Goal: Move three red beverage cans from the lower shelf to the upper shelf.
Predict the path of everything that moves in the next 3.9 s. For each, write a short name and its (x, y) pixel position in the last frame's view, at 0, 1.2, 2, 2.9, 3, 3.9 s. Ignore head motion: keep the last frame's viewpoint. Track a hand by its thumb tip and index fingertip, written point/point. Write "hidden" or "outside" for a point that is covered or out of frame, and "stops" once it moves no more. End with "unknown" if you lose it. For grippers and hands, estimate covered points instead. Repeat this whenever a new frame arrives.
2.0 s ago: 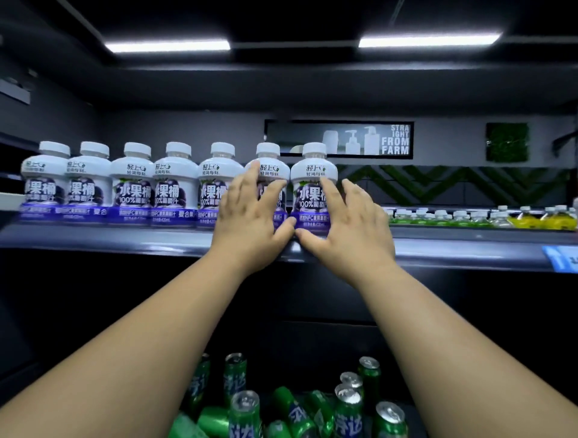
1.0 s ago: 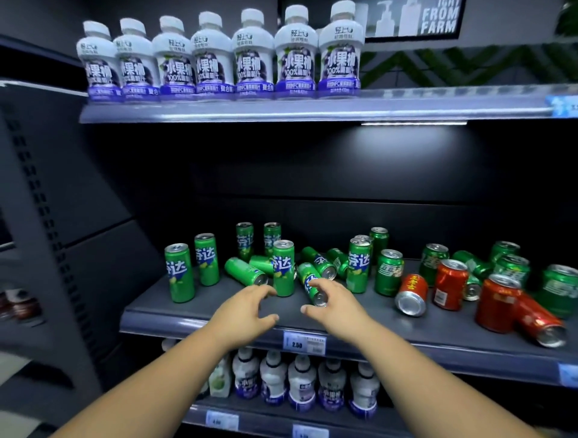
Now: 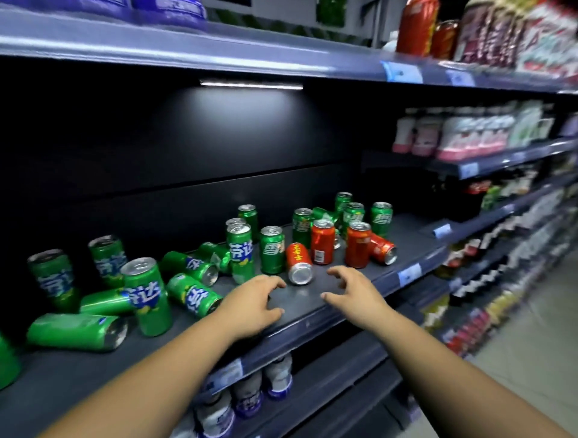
red can with yellow characters: (299, 263) (283, 273) (307, 228) (463, 8) (460, 3) (391, 24)
red can with yellow characters: (322, 242) (311, 244) (326, 225) (467, 48) (472, 37) (430, 33)
left hand: (283, 312)/(284, 285) (298, 289)/(271, 286) (329, 258)/(293, 221) (470, 55)/outside (470, 46)/outside (411, 47)/(383, 0)
right hand: (321, 295)/(327, 271) (313, 256)/(320, 237) (334, 230)/(328, 219) (480, 54)/(475, 33) (483, 42)/(480, 23) (440, 35)/(441, 24)

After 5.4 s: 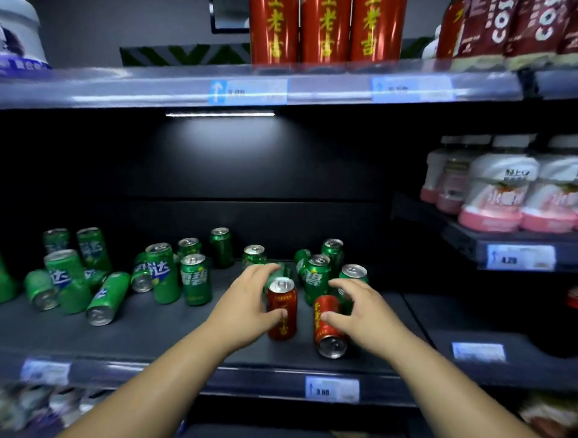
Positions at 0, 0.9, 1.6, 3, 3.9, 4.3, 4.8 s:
red can with yellow characters: (377, 29) (377, 29) (377, 29) (377, 29) (377, 29) (372, 14) (372, 10)
red can with yellow characters: (282, 309) (284, 310) (235, 214) (178, 32) stops
red can with yellow characters: (329, 325) (331, 318) (287, 214) (206, 20) (208, 9) (209, 3) (209, 3)
left hand: (287, 310)/(280, 262) (290, 326)/(278, 286) (235, 223)/(229, 189) (175, 18)/outside (231, 30)/outside (300, 30)/outside (295, 27)/outside
right hand: (320, 315)/(327, 281) (324, 312)/(331, 286) (287, 221)/(308, 175) (226, 10)/(217, 11) (311, 33)/outside (355, 36)/outside (352, 31)/outside

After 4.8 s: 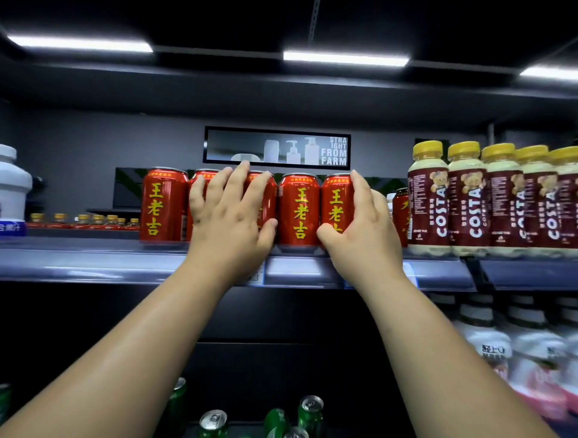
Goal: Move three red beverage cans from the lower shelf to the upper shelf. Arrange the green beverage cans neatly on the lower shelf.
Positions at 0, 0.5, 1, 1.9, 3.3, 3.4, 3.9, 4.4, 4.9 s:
left hand: (274, 217)/(263, 172) (254, 305)/(248, 247) outside unknown
right hand: (323, 221)/(357, 169) (268, 298)/(285, 240) outside outside outside outside outside outside outside

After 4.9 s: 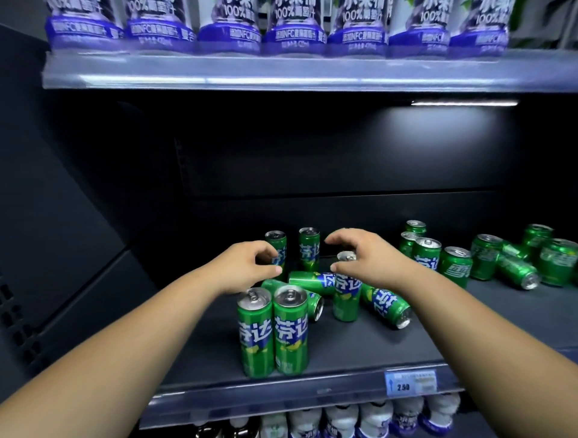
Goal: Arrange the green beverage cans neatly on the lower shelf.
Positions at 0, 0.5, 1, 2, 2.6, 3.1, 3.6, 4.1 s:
slim green Fanta can: (303, 300) (303, 300) (310, 303) (270, 273) (266, 280) (259, 282) (253, 277) (253, 277)
slim green Fanta can: (347, 287) (348, 285) (350, 284) (300, 274) (293, 277) (288, 278) (287, 283) (287, 283)
left hand: (281, 270)/(279, 257) (301, 295)/(311, 275) (309, 314)/(328, 294) (268, 267)/(277, 244) (258, 279)/(272, 258) (252, 284)/(268, 270) (270, 264)/(274, 255) (279, 250)/(281, 228)
right hand: (331, 267)/(325, 241) (344, 279)/(340, 245) (347, 278)/(352, 244) (298, 266)/(288, 238) (293, 273)/(285, 248) (291, 281)/(281, 258) (293, 269)/(288, 246) (310, 249)/(307, 226)

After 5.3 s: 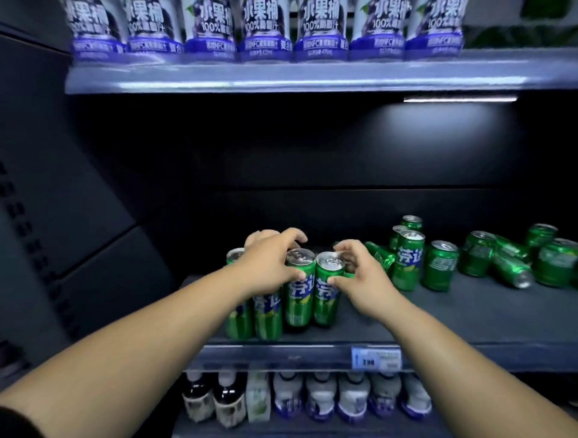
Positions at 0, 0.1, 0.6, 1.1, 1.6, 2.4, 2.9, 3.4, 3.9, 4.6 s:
slim green Fanta can: (300, 288) (298, 298) (298, 301) stops
slim green Fanta can: (328, 289) (327, 300) (327, 304) (329, 304) (327, 299) stops
slim green Fanta can: (311, 258) (311, 258) (311, 258) (311, 258) (311, 258) (327, 260) (311, 252) (300, 257) (300, 263) (291, 264)
slim green Fanta can: (352, 288) (352, 288) (352, 288) (352, 288) (352, 288) (360, 281) (345, 264) (340, 261) (333, 257) (321, 259)
left hand: (307, 271)/(305, 237) (304, 282)/(302, 248) (303, 284)/(301, 250) (304, 293)/(306, 258) (325, 248)/(323, 240) (318, 267)/(334, 248) (313, 250)/(321, 231) (305, 245)/(315, 230) (301, 254)/(314, 240) (292, 267)/(308, 253)
right hand: (327, 282)/(332, 253) (325, 293)/(332, 263) (327, 293)/(333, 263) (327, 296)/(334, 258) (343, 264)/(347, 248) (351, 284)/(380, 254) (341, 256)/(346, 217) (339, 250)/(330, 222) (333, 247)/(324, 226) (324, 263)/(317, 239)

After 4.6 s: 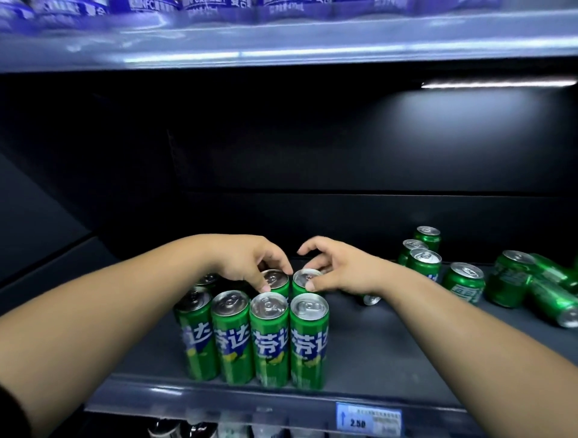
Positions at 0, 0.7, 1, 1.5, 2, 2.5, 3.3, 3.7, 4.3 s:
slim green Fanta can: (369, 297) (369, 297) (369, 297) (372, 283) (365, 285) (353, 295) (360, 303) (351, 342) (351, 348)
slim green Fanta can: (424, 267) (424, 267) (424, 267) (426, 286) (420, 292) (419, 298) (420, 304) (411, 335) (390, 349)
left hand: (268, 293)/(291, 275) (306, 282)/(318, 269) (362, 281)/(376, 264) (366, 281)/(377, 265) (345, 280)/(365, 273) (341, 293)/(371, 287) (363, 293)/(373, 273) (356, 336)/(362, 302) (365, 346)/(360, 302)
right hand: (307, 289)/(301, 258) (330, 285)/(334, 265) (411, 289)/(415, 271) (426, 279)/(425, 243) (414, 284)/(427, 248) (415, 288)/(433, 256) (415, 285)/(416, 252) (412, 314)/(396, 277) (389, 323)/(383, 300)

